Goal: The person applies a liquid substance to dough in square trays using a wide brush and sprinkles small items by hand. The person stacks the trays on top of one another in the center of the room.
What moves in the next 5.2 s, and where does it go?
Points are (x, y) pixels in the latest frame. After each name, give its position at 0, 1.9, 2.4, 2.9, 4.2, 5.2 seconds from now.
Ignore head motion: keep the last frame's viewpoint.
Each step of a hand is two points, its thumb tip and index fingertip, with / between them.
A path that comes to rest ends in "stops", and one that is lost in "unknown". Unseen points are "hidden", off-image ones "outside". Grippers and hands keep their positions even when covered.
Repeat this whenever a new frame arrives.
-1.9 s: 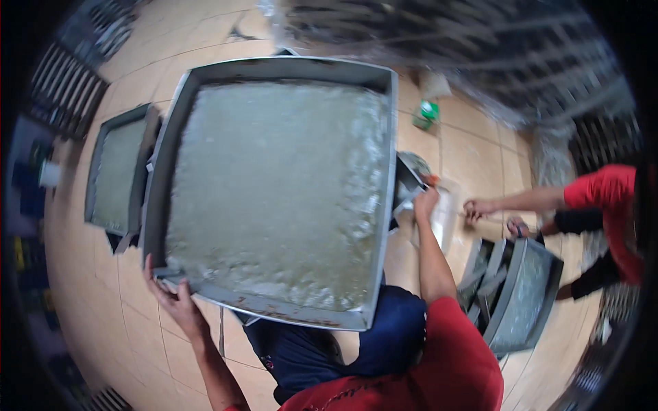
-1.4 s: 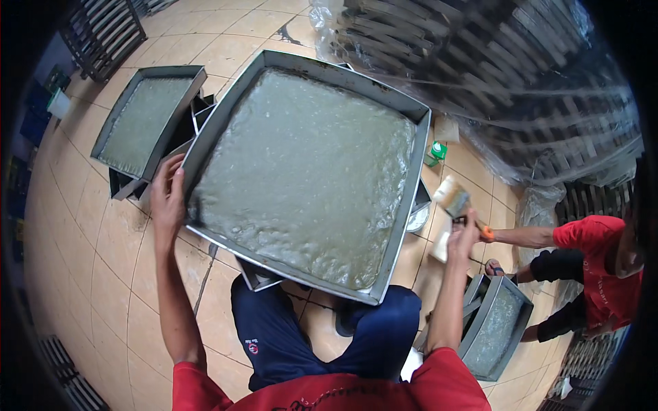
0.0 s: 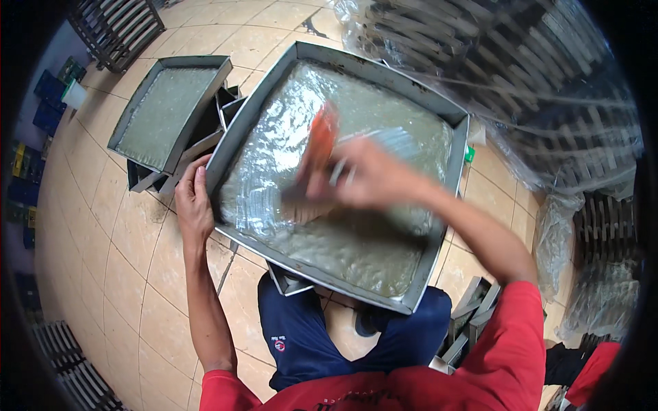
wide brush with orange handle: (315, 170) (390, 237) (533, 255) (513, 380) (450, 407) outside
square metal tray of dough: (339, 175) (345, 180) (351, 165) (514, 246) (518, 342) (518, 342)
left hand: (201, 162)/(211, 153) (217, 162)/(221, 145) (179, 158)/(188, 156) (416, 255)/(415, 233) (463, 314)/(456, 312) (375, 327)/(383, 319)
right hand: (322, 177)/(312, 167) (395, 230)/(384, 214) (532, 259)/(535, 244) (517, 389)/(517, 384) (445, 408)/(449, 403) outside

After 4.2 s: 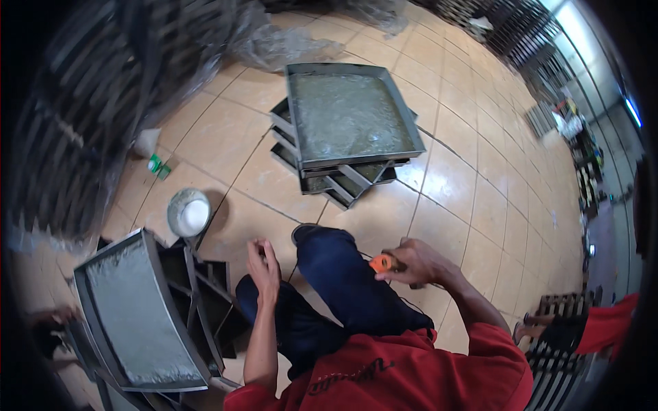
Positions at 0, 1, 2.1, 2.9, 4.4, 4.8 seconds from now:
wide brush with orange handle: (389, 264) (378, 322) (242, 174) (195, 199) (200, 190) (209, 168)
square metal tray of dough: (139, 313) (139, 313) (139, 313) (139, 313) (147, 328) (151, 331)
left hand: (265, 239)/(266, 241) (256, 336)/(250, 327) (320, 374)/(299, 393) (384, 399)/(376, 407) (175, 387)/(150, 387) (175, 387)/(154, 386)
right hand: (380, 278)/(385, 261) (385, 326)/(384, 318) (243, 179)/(238, 175) (176, 210)/(192, 201) (192, 201)/(197, 196) (200, 176)/(202, 177)

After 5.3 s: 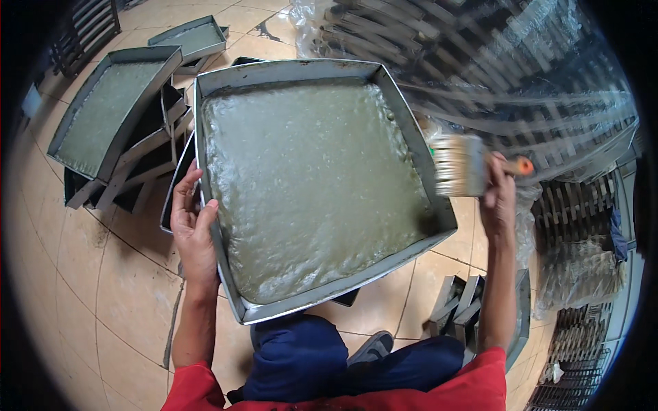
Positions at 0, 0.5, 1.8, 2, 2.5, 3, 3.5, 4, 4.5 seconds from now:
wide brush with orange handle: (478, 166) (378, 77) (250, 94) (341, 62) (440, 144) (455, 160) (533, 228) (462, 268) (464, 269)
square metal tray of dough: (311, 185) (305, 187) (320, 189) (331, 183) (342, 182) (313, 175) (329, 148) (520, 226) (532, 316)
left hand: (216, 201)/(201, 167) (215, 201)/(200, 172) (197, 199)/(195, 173) (217, 197)/(194, 169) (217, 194)/(192, 167) (185, 191)/(179, 163) (222, 174)/(221, 165) (514, 187)/(494, 187) (523, 312)/(525, 286)
right hand: (497, 157)/(490, 151) (368, 64)/(378, 60) (247, 95)/(244, 80) (349, 63)/(344, 54) (442, 140)/(443, 133) (456, 159)/(454, 155) (531, 229)/(534, 223) (467, 270)/(463, 265) (467, 273)/(461, 271)

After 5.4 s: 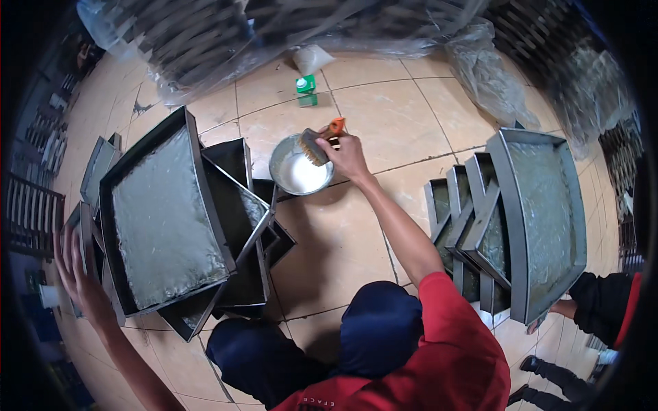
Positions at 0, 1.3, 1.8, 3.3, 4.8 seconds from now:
wide brush with orange handle: (321, 141) (187, 174) (119, 172) (129, 282) (387, 200)
dark square metal tray of dough: (167, 216) (165, 246) (154, 255) (150, 256) (159, 216)
left hand: (72, 249)/(60, 227) (122, 300)/(119, 285) (112, 320)/(110, 307) (124, 306)/(123, 295) (90, 329)/(88, 303)
right hand: (318, 137)/(321, 134) (177, 164)/(190, 151) (121, 185)/(115, 172) (135, 290)/(128, 285) (389, 198)/(391, 192)

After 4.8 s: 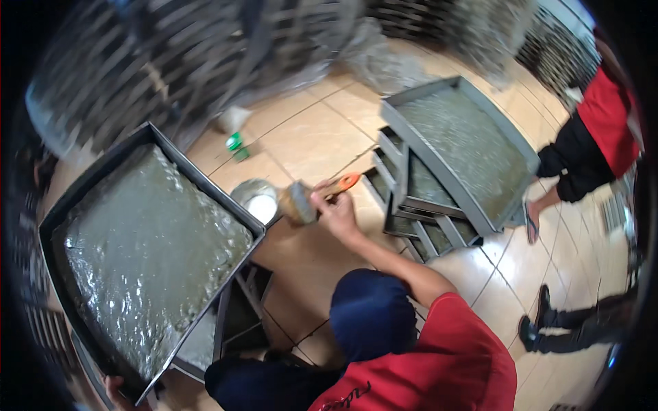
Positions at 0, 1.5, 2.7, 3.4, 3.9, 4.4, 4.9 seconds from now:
wide brush with orange handle: (314, 196) (260, 184) (163, 302) (146, 268) (165, 262) (126, 319) (182, 303)
dark square metal tray of dough: (149, 257) (483, 136) stops
square metal tray of dough: (200, 339) (200, 339) (188, 303) (185, 306) (183, 304) (189, 306) (187, 301)
left hand: (114, 376)/(109, 356) (126, 310)/(113, 298) (160, 359)/(154, 354) (156, 362)/(152, 355) (154, 362)/(151, 354) (158, 362)/(156, 354) (158, 359)/(156, 352)
right hand: (313, 193)/(315, 189) (259, 186)/(259, 177) (158, 302)/(159, 292) (142, 268)/(145, 263) (160, 266)/(161, 260) (127, 316)/(121, 318) (191, 300)/(183, 302)

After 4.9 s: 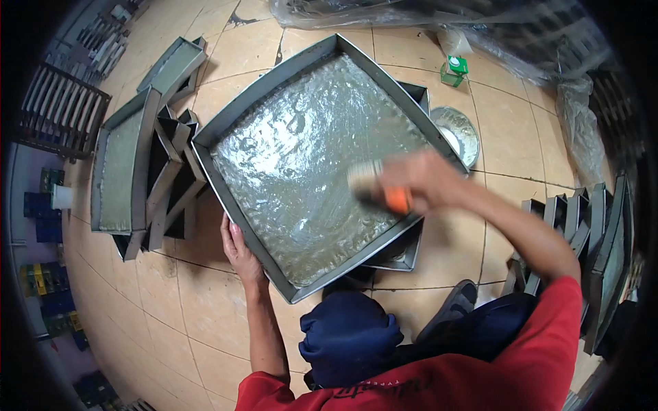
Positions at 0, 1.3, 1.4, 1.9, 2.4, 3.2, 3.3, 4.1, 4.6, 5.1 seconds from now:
wide brush with orange handle: (378, 189) (471, 163) (465, 159) (466, 172) (481, 141) (565, 224) (550, 235) (529, 249) (528, 244) (535, 247)
square metal tray of dough: (319, 170) (326, 163) (323, 162) (324, 162) (335, 171) (444, 77) (501, 69) (563, 163) (555, 140) (614, 213)
left hand: (235, 222)/(234, 208) (354, 229)/(363, 209) (376, 225)/(390, 209) (399, 228)/(420, 210) (267, 225)/(241, 200) (294, 201)/(279, 144) (387, 122)/(355, 95) (565, 188)/(550, 157) (555, 153)/(535, 122) unknown
right hand: (395, 196)/(385, 190) (455, 173)/(454, 171) (446, 175)/(446, 174) (464, 185)/(455, 172) (469, 162)/(461, 147) (570, 219)/(566, 212) (559, 230)/(552, 222) (538, 243)/(527, 243) (537, 237)/(527, 237) (544, 239)/(535, 235)

